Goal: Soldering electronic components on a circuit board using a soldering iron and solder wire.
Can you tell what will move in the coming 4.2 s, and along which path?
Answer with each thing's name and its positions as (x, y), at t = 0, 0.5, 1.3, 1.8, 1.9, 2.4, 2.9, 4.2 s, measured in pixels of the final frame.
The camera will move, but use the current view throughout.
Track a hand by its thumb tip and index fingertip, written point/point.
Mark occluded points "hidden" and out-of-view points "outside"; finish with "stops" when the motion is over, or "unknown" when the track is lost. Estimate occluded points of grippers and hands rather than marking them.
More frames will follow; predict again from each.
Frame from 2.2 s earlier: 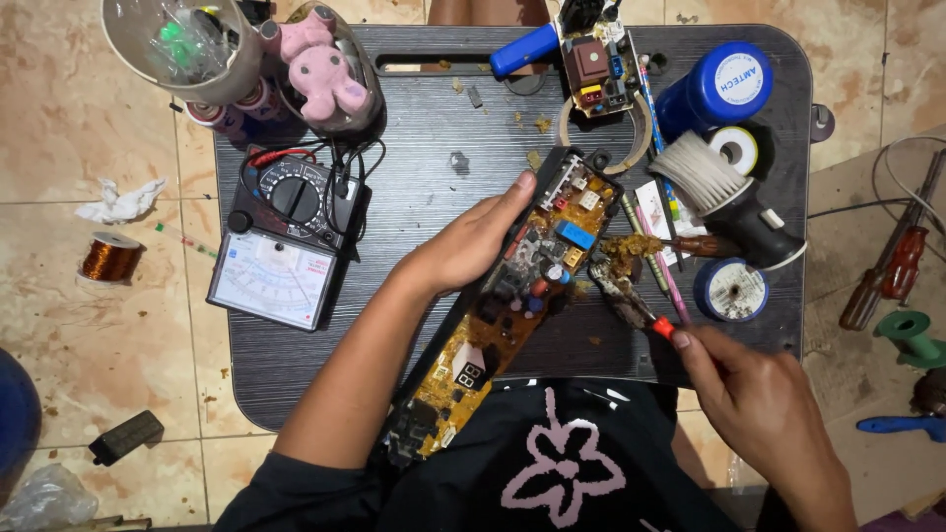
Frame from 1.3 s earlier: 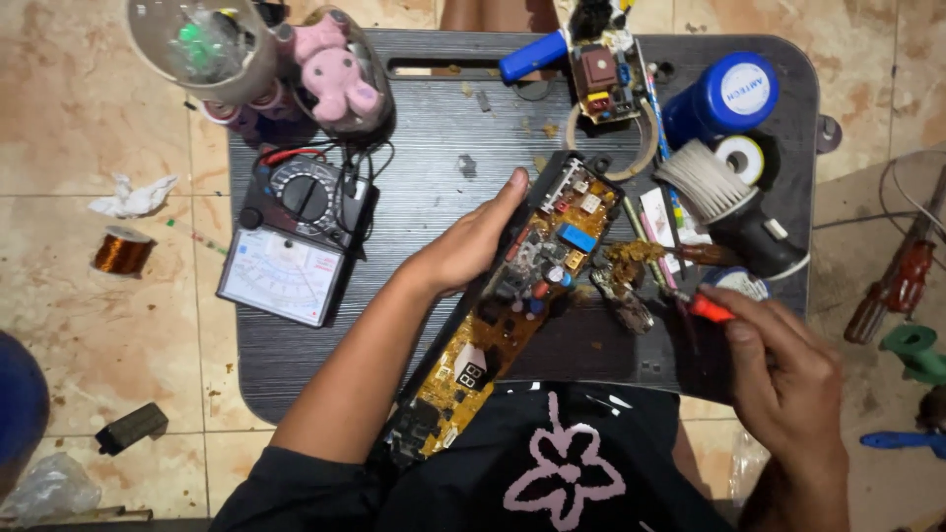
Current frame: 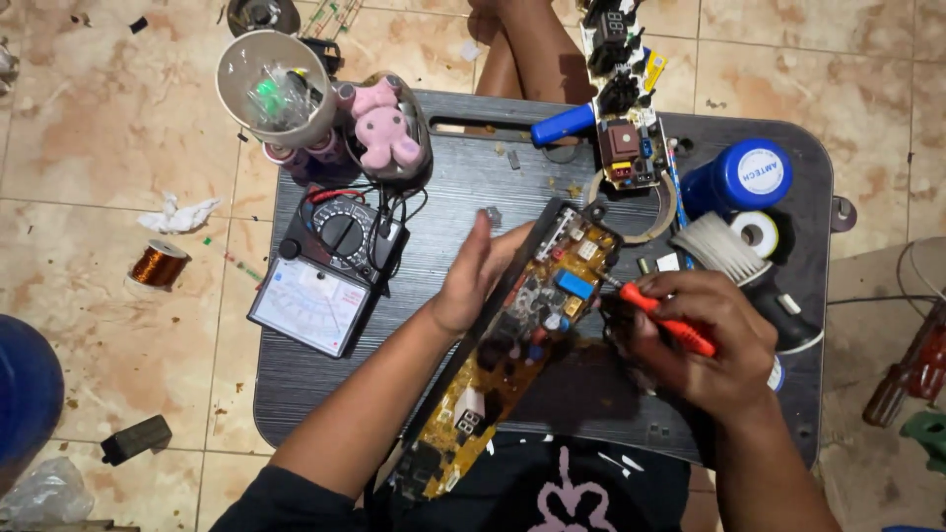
long yellow circuit board in black housing: (506, 352) (490, 352) stops
red-handled screwdriver: (655, 310) (649, 315) (637, 313) (629, 309) (628, 309) (609, 311) (586, 292) (588, 295)
left hand: (482, 215)/(581, 227) (474, 214)/(561, 203) (481, 215)/(575, 224) (479, 211)/(581, 224) (483, 212)/(582, 224) (489, 214)/(582, 220) (494, 217)/(579, 221) (502, 207)/(581, 213)
right hand: (634, 316)/(660, 312) (634, 318)/(645, 309) (619, 312)/(617, 294) (610, 312)/(603, 293) (606, 313)/(600, 291) (589, 307)/(581, 291) (584, 311)/(572, 298) (580, 310)/(575, 300)

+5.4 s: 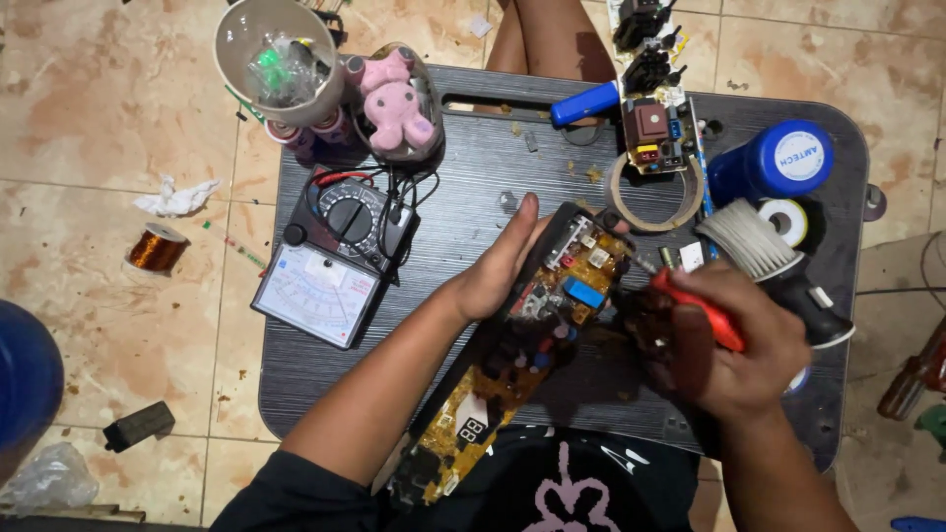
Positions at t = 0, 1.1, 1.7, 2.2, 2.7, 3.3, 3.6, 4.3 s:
red-handled screwdriver: (687, 301) (720, 266) (702, 263) (681, 240) (656, 227) (654, 224) (652, 231) (697, 257)
left hand: (533, 195)/(625, 224) (561, 220)/(571, 216) (564, 220)/(575, 216) (565, 218)/(578, 219) (563, 220)/(579, 217) (564, 224)/(582, 218) (563, 226)/(588, 221) (556, 225)/(581, 216)
right hand: (679, 315)/(677, 280) (698, 260)/(768, 242) (678, 250)/(739, 245) (648, 238)/(700, 221) (623, 233)/(665, 203) (628, 221)/(656, 211) (633, 222)/(652, 213) (684, 237)/(733, 237)

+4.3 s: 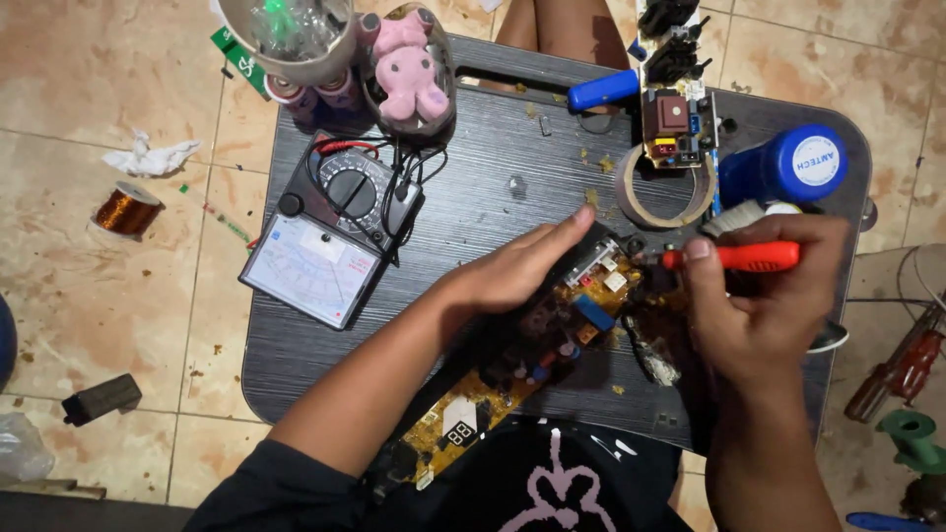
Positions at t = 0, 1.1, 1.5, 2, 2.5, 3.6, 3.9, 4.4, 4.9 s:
red-handled screwdriver: (718, 257) (672, 233) (671, 229) (698, 277) (717, 263) (669, 242) (665, 239) (666, 258) (681, 294)
left hand: (577, 215)/(594, 208) (590, 226)/(621, 226) (589, 223)/(636, 237) (579, 222)/(607, 218) (569, 210)/(591, 199) (583, 213)/(605, 207) (579, 215)/(606, 208) (582, 217)/(610, 213) (569, 206)/(590, 197)
right hand: (707, 236)/(759, 239) (651, 223)/(685, 208) (650, 223)/(675, 207) (675, 261)/(709, 251) (707, 244)/(761, 249) (646, 232)/(690, 218) (640, 233)/(674, 216) (643, 252)/(675, 236) (664, 288)/(718, 279)

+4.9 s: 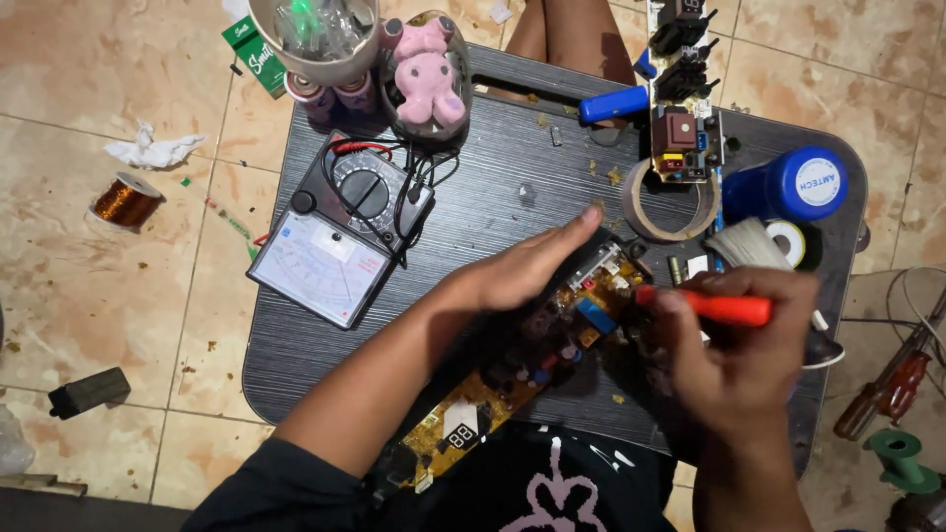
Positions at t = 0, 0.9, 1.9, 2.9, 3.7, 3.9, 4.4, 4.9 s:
red-handled screwdriver: (692, 304) (656, 296) (761, 345) (711, 293) (654, 341) (652, 344) (649, 336) (651, 329)
left hand: (586, 213)/(601, 206) (600, 218)/(616, 217) (588, 207)/(592, 199) (610, 218)/(606, 218) (590, 207)/(594, 201) stops
right hand: (675, 298)/(728, 290) (631, 294)/(667, 284) (756, 332)/(808, 339) (702, 275)/(747, 283) (630, 335)/(680, 367) (629, 340)/(668, 372) (627, 331)/(661, 355) (635, 332)/(672, 362)

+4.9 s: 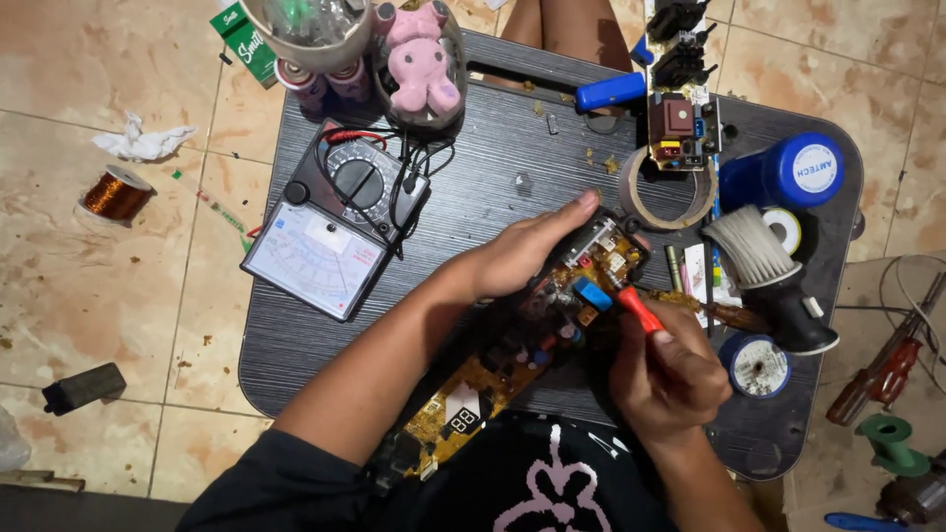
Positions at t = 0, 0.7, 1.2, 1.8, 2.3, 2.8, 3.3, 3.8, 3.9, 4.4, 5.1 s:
long yellow circuit board in black housing: (513, 347) (515, 349) (512, 350) (512, 349) (517, 347) (518, 348) (520, 350) (519, 353) (520, 352) (516, 351) (543, 344)
red-handled screwdriver: (646, 318) (670, 312) (649, 311) (637, 307) (642, 296) (664, 299) (689, 295) (706, 295) (714, 298) (722, 299) (749, 392)
left hand: (585, 202)/(597, 192) (586, 201)/(599, 194) (584, 205)/(597, 200) (591, 202)/(591, 212) (596, 203)/(601, 213) (589, 209)/(601, 209) (595, 211)/(607, 206) (594, 221)/(605, 213) (594, 219)/(607, 211) (590, 202)/(594, 197) (626, 242)/(667, 253)
right hand: (630, 321)/(667, 350) (650, 302)/(692, 307) (630, 308)/(657, 321) (606, 299)/(641, 323) (622, 291)/(647, 314) (645, 286)/(678, 306) (681, 283)/(713, 302) (704, 283)/(736, 309) (714, 278)/(745, 308) (713, 289)/(753, 295) (742, 386)/(760, 376)

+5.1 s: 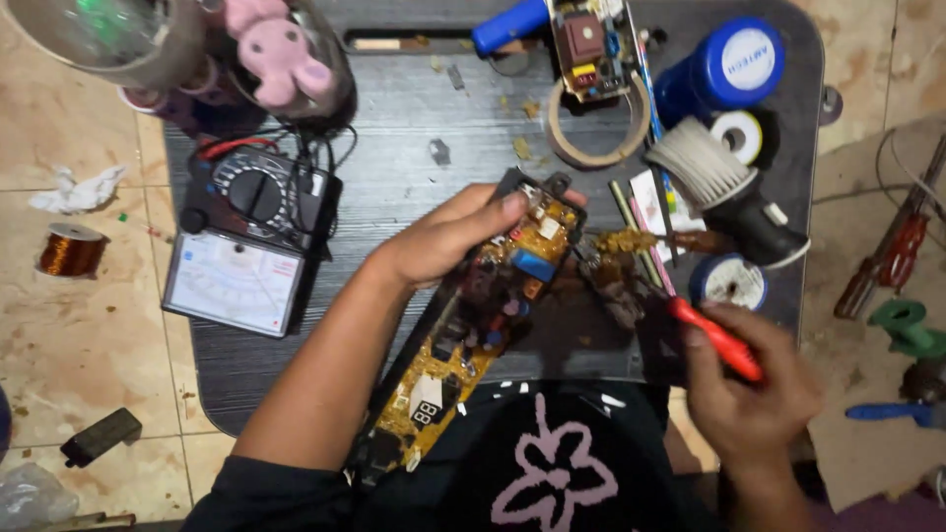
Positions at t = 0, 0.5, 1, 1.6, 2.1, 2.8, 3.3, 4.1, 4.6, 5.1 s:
long yellow circuit board in black housing: (463, 328) (459, 337) (452, 340) (460, 339) (470, 338) (467, 336) (470, 341) stops
red-handled screwdriver: (707, 331) (598, 327) (610, 343) (648, 339) (675, 338) (693, 342) (676, 325) (696, 347) (672, 322) (683, 330)
left hand: (523, 203)/(587, 202) (537, 216)/(484, 240) (542, 219)/(476, 241) (537, 216)/(487, 240) (530, 208)/(584, 207) (531, 207)/(512, 243) (545, 213)/(519, 249) (539, 227)/(576, 219) (538, 225)/(591, 204) (543, 228)/(592, 209)
right hand: (700, 325)/(716, 312) (605, 345)/(594, 316) (604, 353)/(620, 325) (670, 354)/(650, 324) (688, 349)/(681, 323) (684, 350)/(675, 332) (678, 316)/(659, 302) (701, 353)/(687, 325) (671, 334)/(668, 323) (683, 351)/(683, 327)

